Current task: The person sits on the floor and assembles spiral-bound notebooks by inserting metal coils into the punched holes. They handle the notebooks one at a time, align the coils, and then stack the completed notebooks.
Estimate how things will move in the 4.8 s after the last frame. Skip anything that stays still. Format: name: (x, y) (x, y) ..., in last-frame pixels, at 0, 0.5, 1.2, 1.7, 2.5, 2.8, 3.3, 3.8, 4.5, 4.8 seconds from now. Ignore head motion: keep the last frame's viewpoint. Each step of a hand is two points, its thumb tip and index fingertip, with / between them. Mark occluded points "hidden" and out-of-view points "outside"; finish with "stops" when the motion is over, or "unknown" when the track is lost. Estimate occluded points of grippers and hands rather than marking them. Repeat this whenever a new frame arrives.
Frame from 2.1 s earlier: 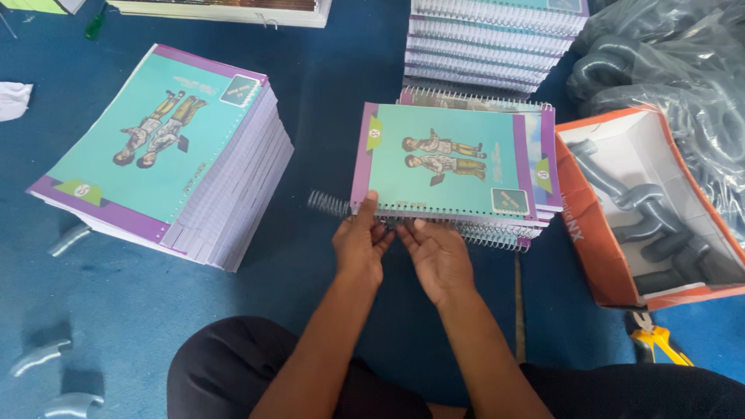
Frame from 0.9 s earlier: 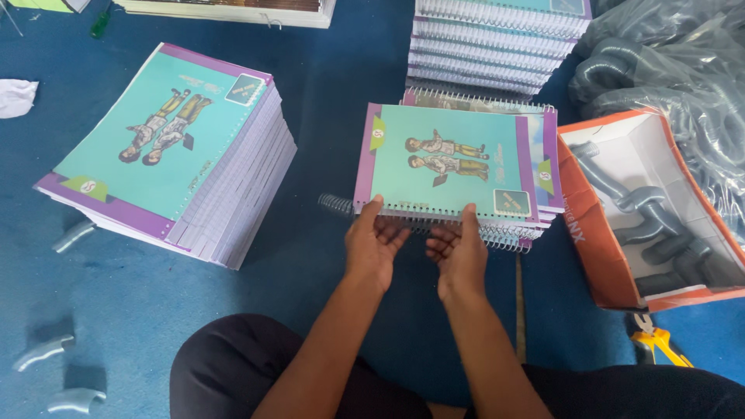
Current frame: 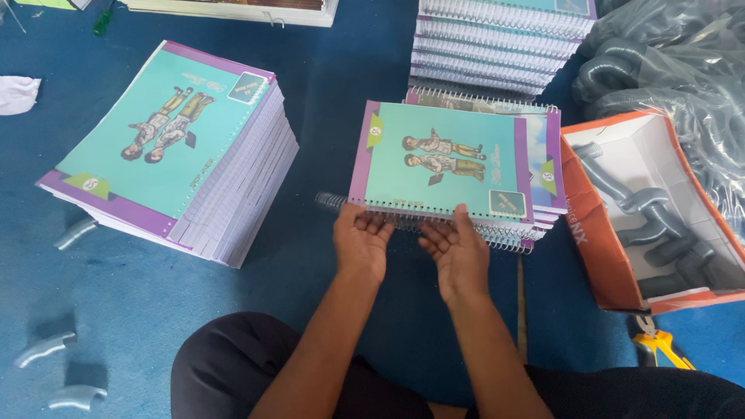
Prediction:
left hand: (361, 204)/(364, 201) (360, 188)/(372, 206) (380, 203)/(376, 207) (387, 204)/(387, 193) (374, 198)/(385, 202) (372, 200)/(376, 205) (352, 197)/(366, 194) (366, 192)/(367, 212) (377, 197)/(374, 210) (361, 198)/(373, 203)
right hand: (462, 207)/(443, 212) (432, 222)/(439, 205) (448, 202)/(430, 213) (433, 213)/(430, 215) (475, 208)/(451, 222) (473, 204)/(446, 215) (438, 211)/(440, 214) (446, 209)/(440, 204) (456, 201)/(433, 213) (432, 217)/(433, 211)

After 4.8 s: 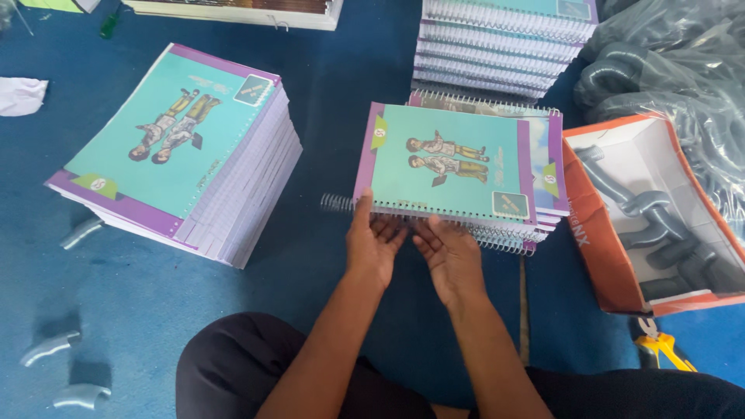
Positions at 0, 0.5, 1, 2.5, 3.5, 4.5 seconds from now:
left hand: (365, 199)/(376, 204) (397, 200)/(393, 209) (368, 199)/(374, 197) (350, 199)/(365, 195) (365, 205)/(372, 196) (405, 208)/(399, 211)
right hand: (436, 218)/(436, 213) (466, 210)/(447, 214) (481, 209)/(451, 220) (449, 214)/(450, 210) (446, 211)/(441, 217) (469, 209)/(451, 215)

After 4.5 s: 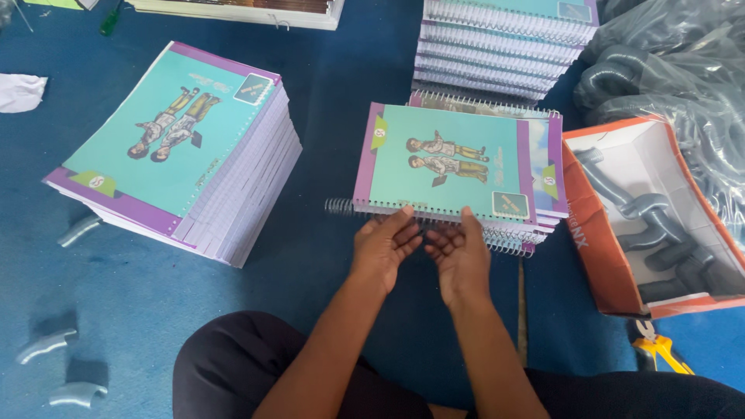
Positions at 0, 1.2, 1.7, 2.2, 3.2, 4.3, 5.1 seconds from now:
left hand: (406, 211)/(400, 213) (353, 196)/(367, 199) (384, 201)/(383, 208) (400, 210)/(401, 205) (367, 206)/(369, 204) (363, 199)/(373, 201) (386, 209)/(386, 207)
right hand: (470, 212)/(452, 218) (452, 219)/(455, 208) (474, 210)/(451, 214) (452, 214)/(443, 220) (453, 207)/(443, 230) (495, 215)/(466, 225) (493, 216)/(470, 221)

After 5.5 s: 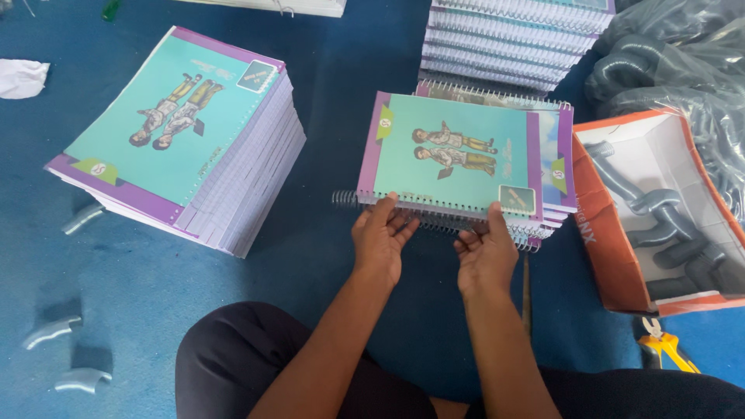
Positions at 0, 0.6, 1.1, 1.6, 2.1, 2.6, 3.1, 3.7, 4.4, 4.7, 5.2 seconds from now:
left hand: (392, 195)/(391, 198) (379, 199)/(382, 194) (363, 195)/(376, 194) (366, 186)/(370, 206) (368, 203)/(364, 197) (369, 194)/(369, 192) (381, 192)/(370, 206) (370, 195)/(357, 201) (373, 193)/(370, 206) (367, 199)/(372, 197) (376, 187)/(370, 202)
right hand: (499, 204)/(483, 212) (503, 200)/(472, 219) (499, 206)/(477, 215) (462, 214)/(462, 205) (472, 200)/(462, 223) (459, 216)/(459, 211) (463, 212)/(461, 211) (467, 209)/(455, 215) (509, 214)/(480, 215) (510, 207)/(477, 225) (499, 211)/(485, 209)

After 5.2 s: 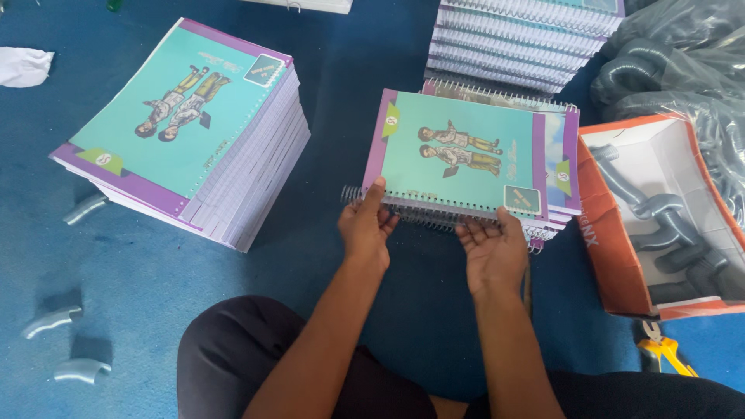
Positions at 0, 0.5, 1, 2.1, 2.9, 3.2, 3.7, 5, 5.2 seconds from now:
left hand: (381, 179)/(374, 195) (378, 196)/(378, 189) (382, 175)/(385, 189) (370, 195)/(369, 186) (378, 190)/(372, 194) (380, 185)/(369, 196) (383, 193)/(374, 190) (373, 186)/(370, 186) (385, 189)/(376, 190)
right hand: (504, 206)/(490, 203) (508, 207)/(491, 208) (478, 207)/(477, 198) (476, 203)/(469, 211) (488, 197)/(469, 218) (515, 207)/(491, 205) (522, 201)/(484, 216) (474, 208)/(472, 211) (484, 198)/(472, 219)

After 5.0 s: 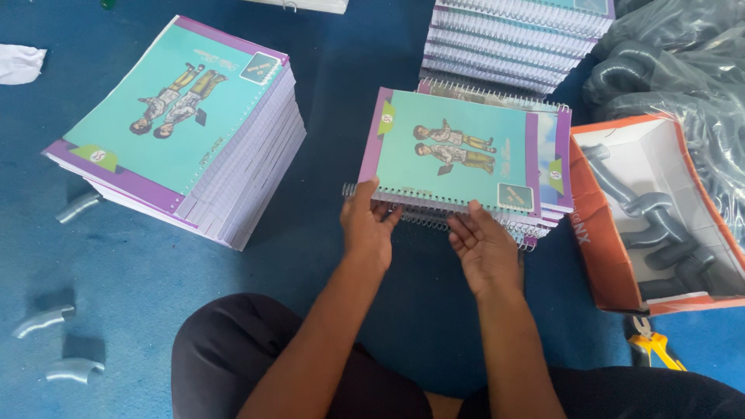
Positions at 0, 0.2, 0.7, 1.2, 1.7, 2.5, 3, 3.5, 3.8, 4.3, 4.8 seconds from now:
left hand: (374, 185)/(370, 185) (385, 189)/(376, 190) (388, 188)/(385, 187) (396, 182)/(397, 196) (390, 187)/(380, 195) (376, 190)/(360, 194) (369, 190)/(360, 183) (370, 181)/(363, 188) (376, 194)/(368, 186) (378, 180)/(372, 193) (385, 192)/(366, 193)
right hand: (475, 208)/(472, 211) (484, 197)/(472, 218) (476, 204)/(468, 210) (480, 204)/(473, 207) (524, 206)/(492, 207) (528, 207)/(493, 206) (529, 201)/(493, 221) (495, 212)/(491, 203) (504, 200)/(485, 216) (485, 211)/(486, 202) (502, 198)/(479, 214)

